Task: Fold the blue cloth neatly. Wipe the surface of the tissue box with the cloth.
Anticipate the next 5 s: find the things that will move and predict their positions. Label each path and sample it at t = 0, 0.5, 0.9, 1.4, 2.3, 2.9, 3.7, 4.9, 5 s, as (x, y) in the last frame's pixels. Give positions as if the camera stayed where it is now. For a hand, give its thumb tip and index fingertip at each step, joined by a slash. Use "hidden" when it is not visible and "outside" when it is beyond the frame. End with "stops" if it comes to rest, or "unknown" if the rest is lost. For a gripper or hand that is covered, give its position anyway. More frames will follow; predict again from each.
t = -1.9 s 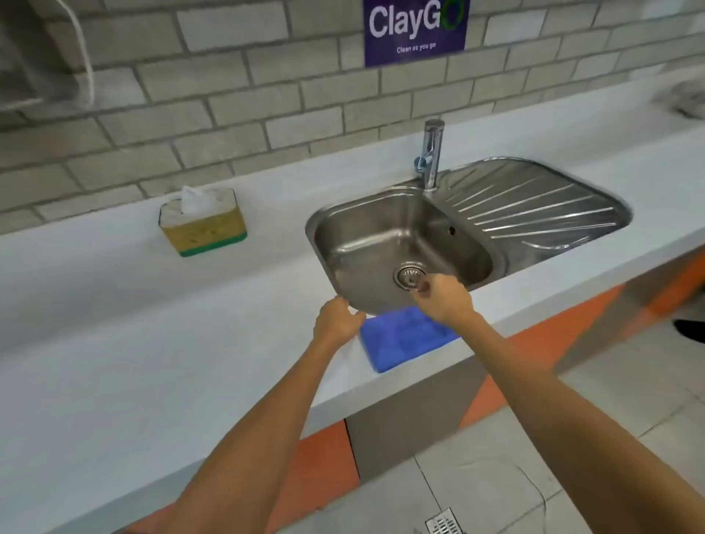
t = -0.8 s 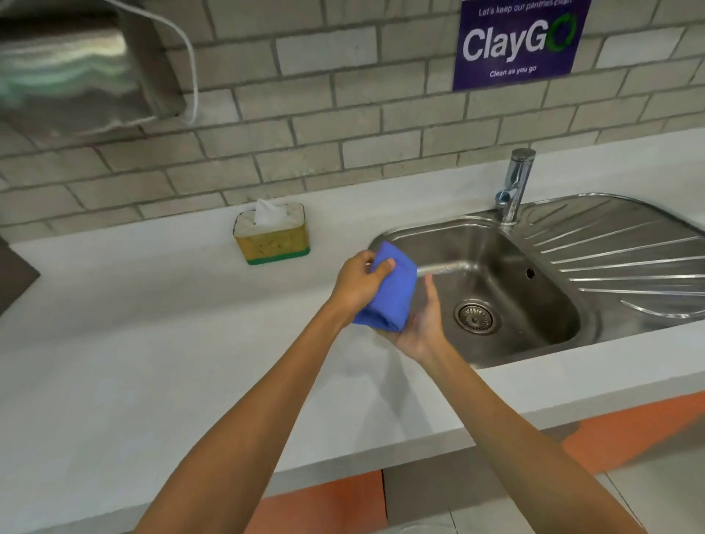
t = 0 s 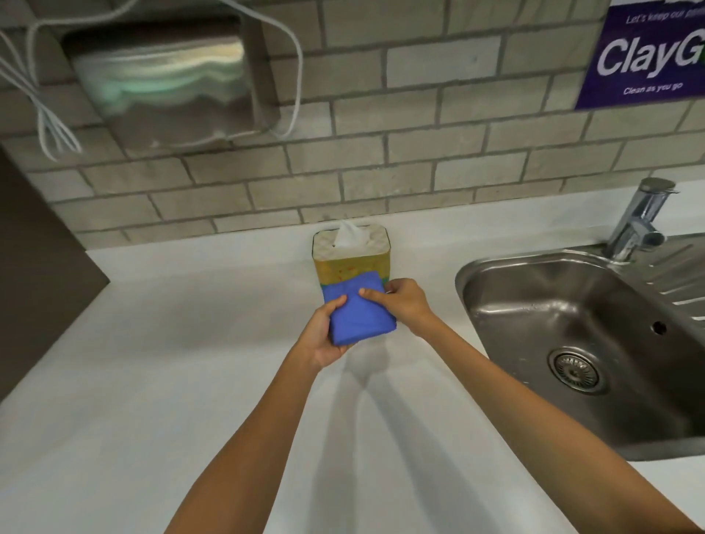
blue cloth: (359, 309) (285, 292) (303, 261) (302, 269) (294, 267) (315, 272) (315, 282) (320, 269) (318, 286)
yellow and green tissue box: (351, 257) (351, 257) (351, 253) (353, 269) (353, 288) (358, 286) (351, 286) stops
left hand: (348, 298)/(359, 298) (282, 284)/(275, 289) (307, 257)/(300, 256) (309, 267)/(303, 267) (304, 265)/(296, 261) (323, 277)/(297, 253) (320, 295)/(314, 266) (342, 269)/(322, 254) (336, 284)/(322, 270)
right hand: (359, 288)/(373, 303) (390, 256)/(399, 257) (382, 253)/(384, 252) (382, 265)/(387, 267) (380, 262)/(384, 272) (375, 257)/(375, 272) (373, 260)/(372, 276) stops

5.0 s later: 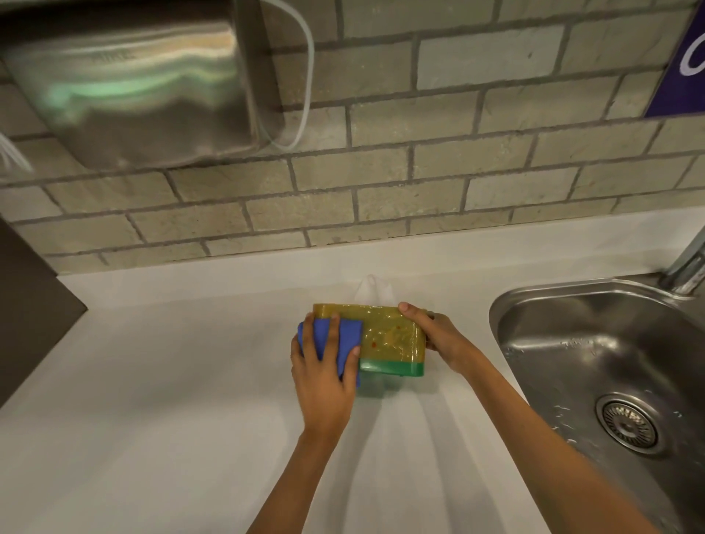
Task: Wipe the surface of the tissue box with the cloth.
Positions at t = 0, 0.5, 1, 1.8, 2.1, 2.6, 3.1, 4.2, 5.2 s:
blue cloth: (332, 346) (350, 346) (352, 350) (329, 336) (332, 338) (357, 353) (340, 332) (336, 341) (311, 364)
yellow and green tissue box: (369, 338) (368, 335) (366, 333) (370, 328) (372, 330) (364, 329) (363, 329) (351, 324) (347, 331)
left hand: (355, 341)/(335, 315) (374, 349)/(363, 331) (379, 354)/(370, 331) (346, 327)/(329, 302) (349, 332)/(328, 308) (373, 355)/(362, 340) (357, 327)/(345, 317) (332, 330)/(323, 325) (330, 346)/(300, 358)
right hand: (397, 306)/(394, 321) (396, 306)/(395, 325) (396, 303)/(397, 326) (401, 301)/(397, 325) (410, 303)/(402, 330) (397, 305)/(417, 329) (394, 305)/(415, 332) (383, 313)/(393, 307) (358, 384)/(371, 353)

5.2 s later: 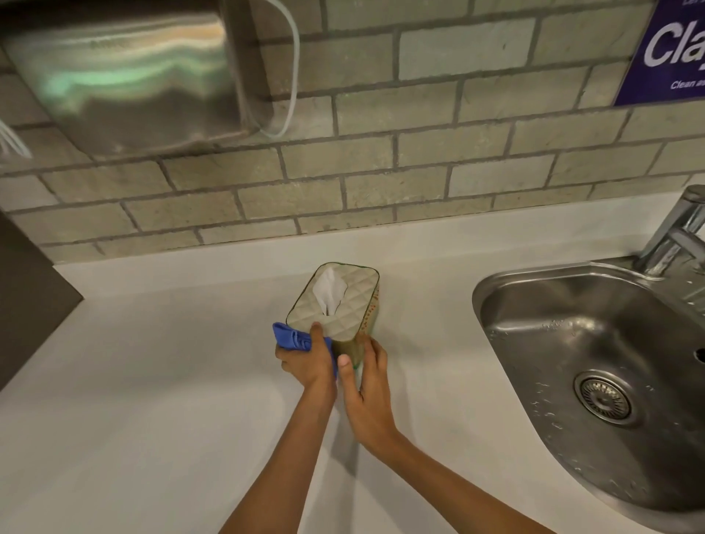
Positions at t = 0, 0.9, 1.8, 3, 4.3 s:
blue cloth: (302, 342) (314, 344) (304, 327) (328, 327) (344, 302)
yellow and green tissue box: (335, 309) (356, 312) (363, 324) (364, 317) (366, 313)
left hand: (319, 325)/(291, 338) (310, 325)/(307, 319) (305, 290)/(307, 307) (342, 334)/(338, 309) (370, 297)/(360, 274)
right hand: (344, 355)/(358, 329) (402, 302)/(397, 293) (396, 290)/(386, 298) (396, 284)/(384, 304) (398, 284)/(386, 307)

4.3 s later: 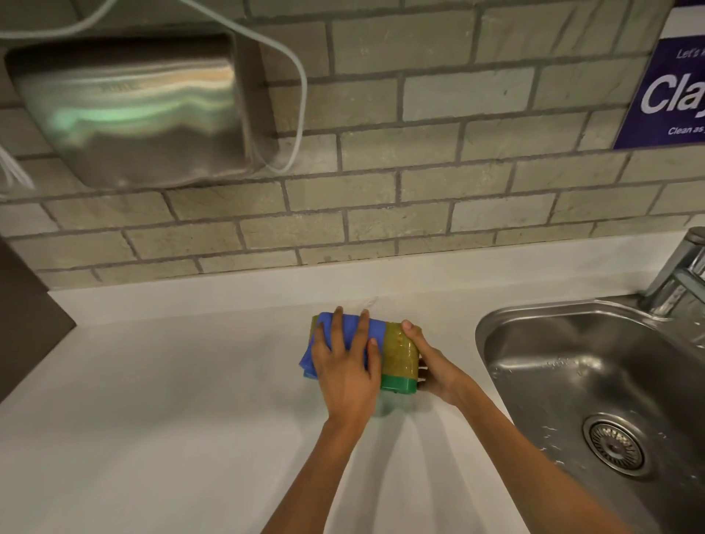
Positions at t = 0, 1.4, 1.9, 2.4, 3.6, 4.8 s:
blue cloth: (344, 341) (369, 350) (380, 367) (376, 370) (316, 377) (324, 377)
yellow and green tissue box: (367, 352) (367, 349) (363, 345) (361, 342) (352, 348) (367, 344)
left hand: (371, 336)/(361, 312) (393, 348)/(383, 321) (405, 375)/(397, 349) (400, 384)/(395, 353) (314, 360)/(303, 362) (330, 359)/(320, 356)
right hand: (401, 324)/(387, 345) (410, 324)/(394, 348) (405, 325)/(388, 354) (401, 326)/(390, 356) (371, 367)/(387, 360) (390, 352)/(414, 328)

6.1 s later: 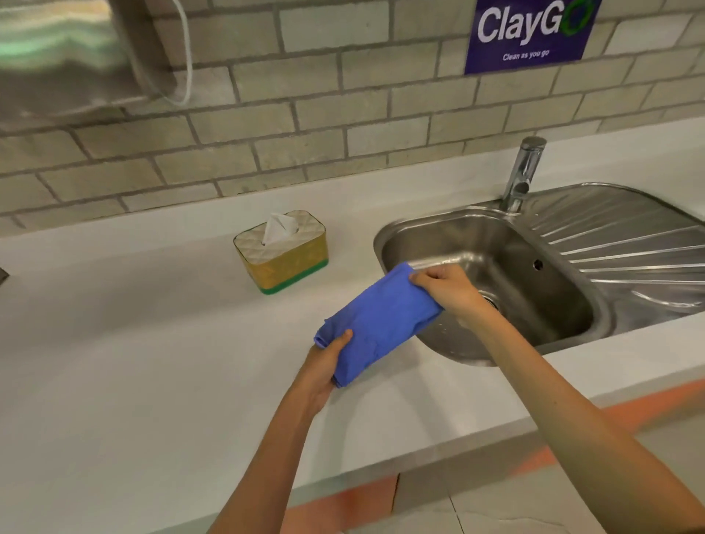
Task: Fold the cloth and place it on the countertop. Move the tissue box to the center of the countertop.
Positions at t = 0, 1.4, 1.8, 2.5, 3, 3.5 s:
blue cloth: (378, 322) (478, 388) (479, 388) (479, 388) (479, 388) hidden
yellow and green tissue box: (282, 252) (282, 252) (282, 252) (282, 252) (282, 246) (276, 228)
left hand: (351, 330)/(353, 330) (437, 365)/(409, 358) (380, 315)/(371, 317) (246, 277)/(249, 272) (249, 254)/(255, 257) (233, 223)/(244, 230)
right hand: (412, 278)/(427, 292) (533, 365)/(526, 351) (468, 307)/(467, 304) (335, 234)/(343, 239) (320, 223)/(329, 226) (309, 212)/(304, 224)

